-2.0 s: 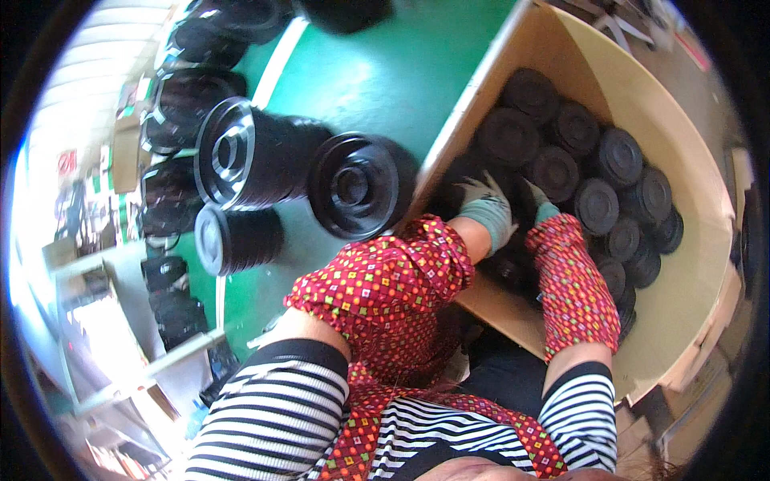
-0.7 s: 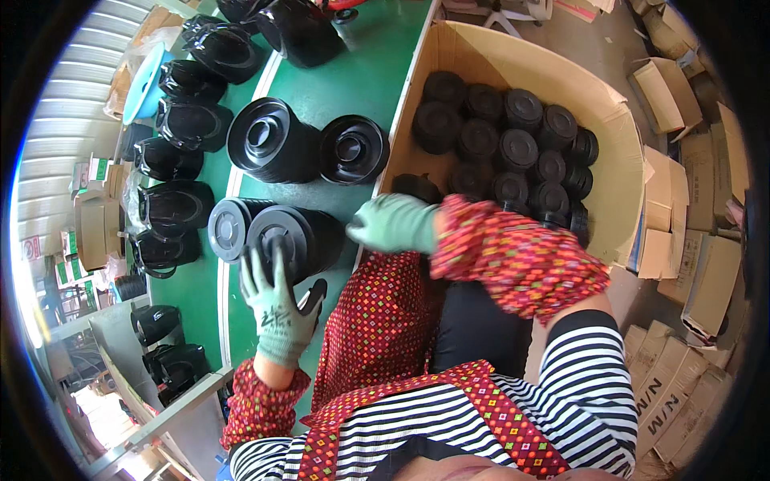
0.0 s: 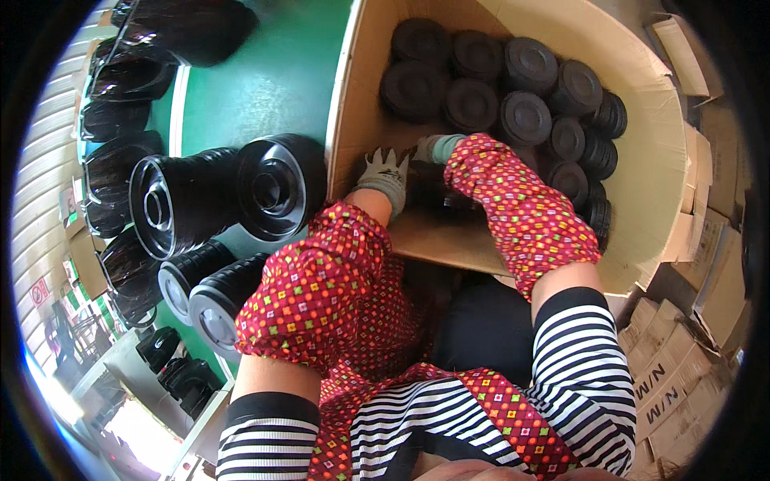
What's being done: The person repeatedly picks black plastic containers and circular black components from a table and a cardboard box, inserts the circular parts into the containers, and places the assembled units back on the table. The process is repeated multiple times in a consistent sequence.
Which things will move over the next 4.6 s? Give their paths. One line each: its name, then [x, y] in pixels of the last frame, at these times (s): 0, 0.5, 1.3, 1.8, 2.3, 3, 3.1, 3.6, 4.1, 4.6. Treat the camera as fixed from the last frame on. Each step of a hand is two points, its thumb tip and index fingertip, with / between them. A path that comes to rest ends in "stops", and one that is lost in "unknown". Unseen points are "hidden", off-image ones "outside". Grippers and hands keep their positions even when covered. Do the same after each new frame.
stack of black round bases: [427, 183] [450, 174] [456, 184] [496, 279] [277, 433] [139, 287] [152, 272] [162, 279] [164, 288] [164, 288]
glossy black thermos jug: [159, 346] [159, 346] [159, 346] [159, 346] [159, 346] [159, 346] [159, 346] [159, 346] [159, 346] [158, 323]
left hand: [395, 195]/[402, 154] [399, 169]/[393, 134] [435, 183]/[434, 166] [373, 266]/[404, 216] [229, 387]/[265, 355] [148, 315]/[107, 304] [159, 301]/[119, 286] [193, 299]/[156, 281] [170, 318]/[147, 326] [164, 317]/[155, 323]
right hand: [407, 173]/[421, 165] [480, 167]/[472, 145] [511, 217]/[496, 171] [560, 314]/[551, 186] [331, 472]/[265, 472] [137, 267]/[138, 268] [145, 247]/[148, 252] [159, 225]/[167, 196] [169, 257]/[151, 221] [229, 339]/[191, 312]

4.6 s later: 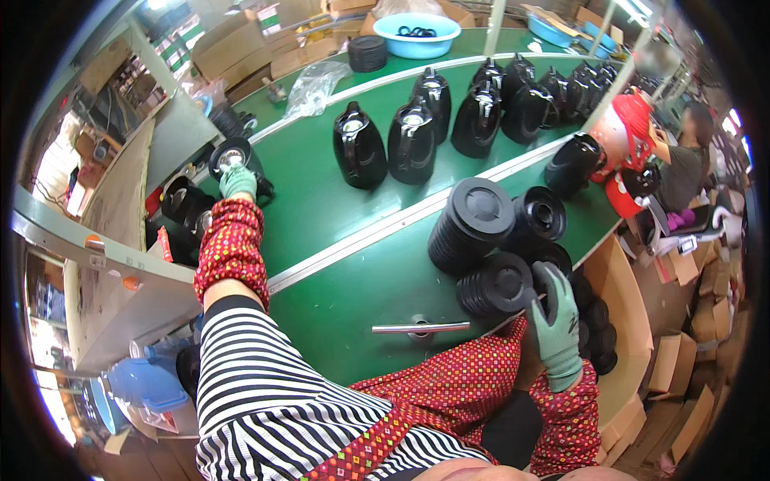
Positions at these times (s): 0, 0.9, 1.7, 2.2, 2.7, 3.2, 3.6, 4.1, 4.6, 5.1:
glossy black thermos jug: [238, 166] [475, 424] [419, 416] [398, 369] [469, 435] [492, 450] [490, 470] [511, 465] [512, 443] [466, 452]
black round screw-on base: hidden hidden [512, 307] [508, 286] [531, 477] [540, 479] outside outside [555, 460] outside
left hand: [249, 172]/[232, 160] [376, 430]/[370, 404] [415, 393]/[442, 382] [389, 348]/[417, 335] [443, 413]/[462, 389] [460, 426]/[482, 399] [456, 422]/[476, 394] [468, 421]/[492, 388] [472, 409]/[493, 366] [454, 430]/[483, 398]
right hand: [529, 298]/[539, 267] [528, 426]/[498, 397] [476, 395]/[467, 341] [487, 305]/[522, 253] outside/[553, 427] [523, 477]/[556, 429] outside/[568, 437] [559, 480]/[559, 429] [557, 459]/[573, 413] outside/[527, 476]

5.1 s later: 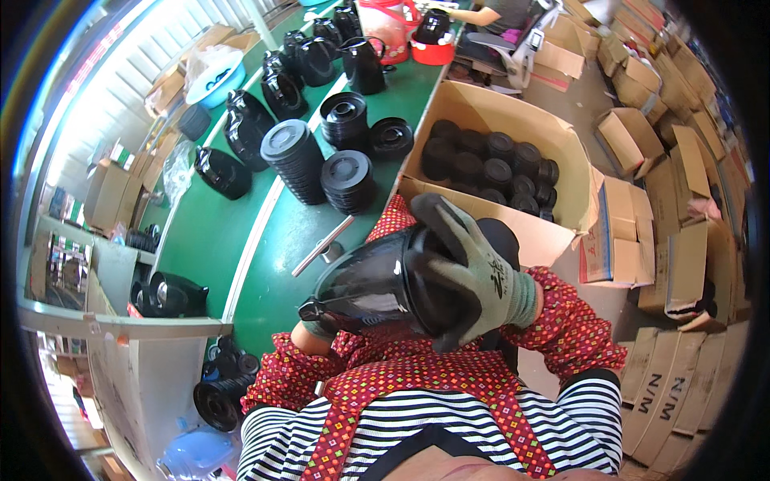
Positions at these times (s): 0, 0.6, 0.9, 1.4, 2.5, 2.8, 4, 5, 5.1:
glossy black thermos jug: [379, 286] [385, 261] [365, 265] [400, 260] [445, 268] [434, 281] stops
black round screw-on base: [436, 280] [457, 244] hidden hidden [454, 221] [436, 249] [427, 292] stops
metal T-handle wrench: [325, 247] [325, 247] [325, 247] [325, 247] [331, 245] [328, 261] [432, 223] [422, 227] [421, 228]
left hand: [393, 294]/[397, 253] [335, 242]/[347, 225] [351, 250]/[348, 201] [388, 304]/[398, 264] [333, 277]/[309, 234] [321, 278]/[317, 249] [510, 265]/[509, 238] [421, 238]/[415, 188] [420, 246]/[417, 193]
right hand: [433, 340]/[413, 248] [451, 233]/[441, 207] [396, 288]/[375, 229] [419, 298]/[404, 261] [449, 232]/[449, 213] [446, 255]/[436, 225] [417, 226]/[406, 215] [410, 247]/[413, 219] [415, 251]/[419, 218]

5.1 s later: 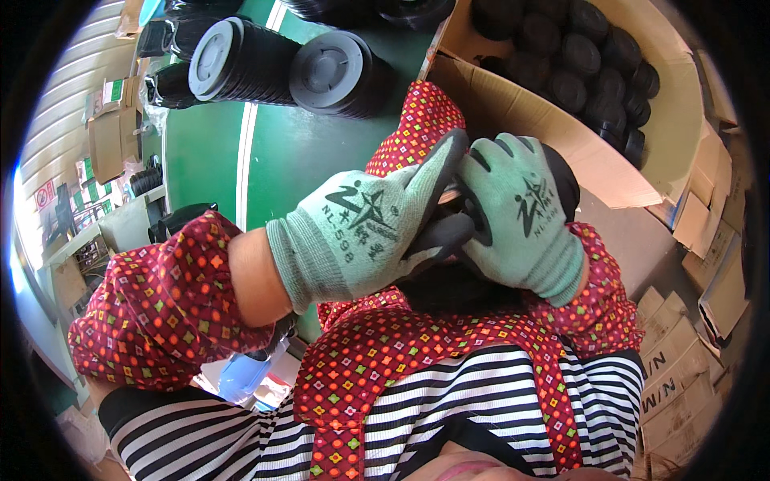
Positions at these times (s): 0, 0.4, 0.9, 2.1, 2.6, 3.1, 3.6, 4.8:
metal T-handle wrench: [450, 197] [485, 183] [471, 206] [462, 162] [444, 203] [459, 201] [455, 195] [442, 180]
left hand: [440, 243]/[449, 134] [426, 213]/[469, 157] [443, 166]/[478, 125] [443, 363]/[523, 271] [507, 346]/[550, 301] [480, 368]/[526, 327] [443, 369]/[450, 341] [410, 216]/[425, 166]
right hand: [437, 231]/[451, 169] [457, 242]/[505, 189] [461, 216]/[506, 161] [479, 133]/[475, 108] [448, 170]/[435, 167] [440, 184]/[431, 160] [457, 195]/[450, 160] [437, 222]/[457, 166]

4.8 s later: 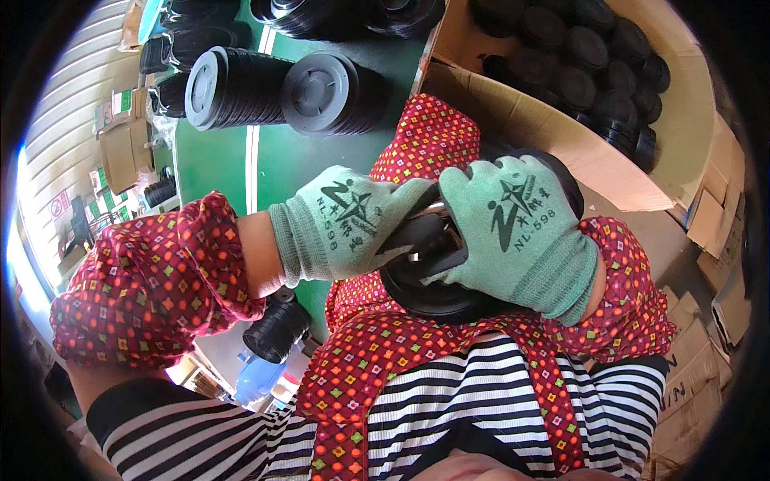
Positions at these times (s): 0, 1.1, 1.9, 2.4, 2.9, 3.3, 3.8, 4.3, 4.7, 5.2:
glossy black thermos jug: [439, 292] [446, 295] [201, 177] [200, 126] stops
black round screw-on base: [436, 277] [443, 256] hidden hidden hidden hidden hidden hidden hidden hidden
metal T-handle wrench: [431, 214] [323, 198] [311, 223] stops
glossy black thermos jug: [197, 235] [197, 235] [197, 235] [197, 235] [194, 219] [263, 331] [401, 299] [317, 248] [341, 240] [358, 307]
black round screw-on base: hidden hidden hidden hidden hidden [244, 191] [244, 191] [330, 85] [278, 205] [358, 427]
left hand: [404, 244]/[418, 192] [328, 212]/[312, 195] [214, 192]/[226, 182] [214, 159]/[189, 178] [215, 217]/[200, 220] [304, 324]/[276, 318] [357, 288]/[310, 203] [332, 248]/[319, 207] [361, 241]/[341, 192] [401, 268]/[379, 204]
right hand: [431, 250]/[451, 191] [462, 279]/[466, 213] [368, 180]/[360, 153] [376, 218]/[360, 188] [352, 212]/[333, 173] [285, 298]/[280, 232] [512, 245]/[469, 216] [347, 107]/[320, 40] [332, 217]/[299, 111] [418, 387]/[427, 299]

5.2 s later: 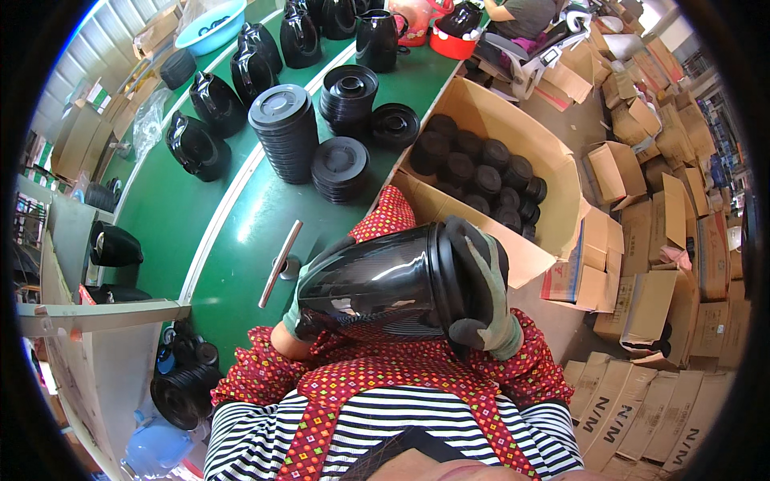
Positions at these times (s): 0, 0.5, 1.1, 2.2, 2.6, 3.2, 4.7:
glossy black thermos jug: [371, 284] [398, 275] [410, 288] [398, 287] [389, 277] [399, 263] [419, 277]
black round screw-on base: [452, 279] [479, 277] [488, 291] [500, 299] [490, 284] [487, 267] hidden
left hand: [371, 298]/[360, 244] [352, 260]/[329, 203] [357, 263]/[348, 206] [347, 263]/[352, 226] [342, 285]/[342, 236] [329, 231]/[344, 209] [405, 341]/[389, 291]
right hand: [437, 338]/[450, 232] [475, 256]/[447, 234] [483, 234]/[431, 238] [496, 299]/[471, 228] [473, 296]/[461, 222] [487, 261]/[460, 217] [494, 240]/[458, 228]

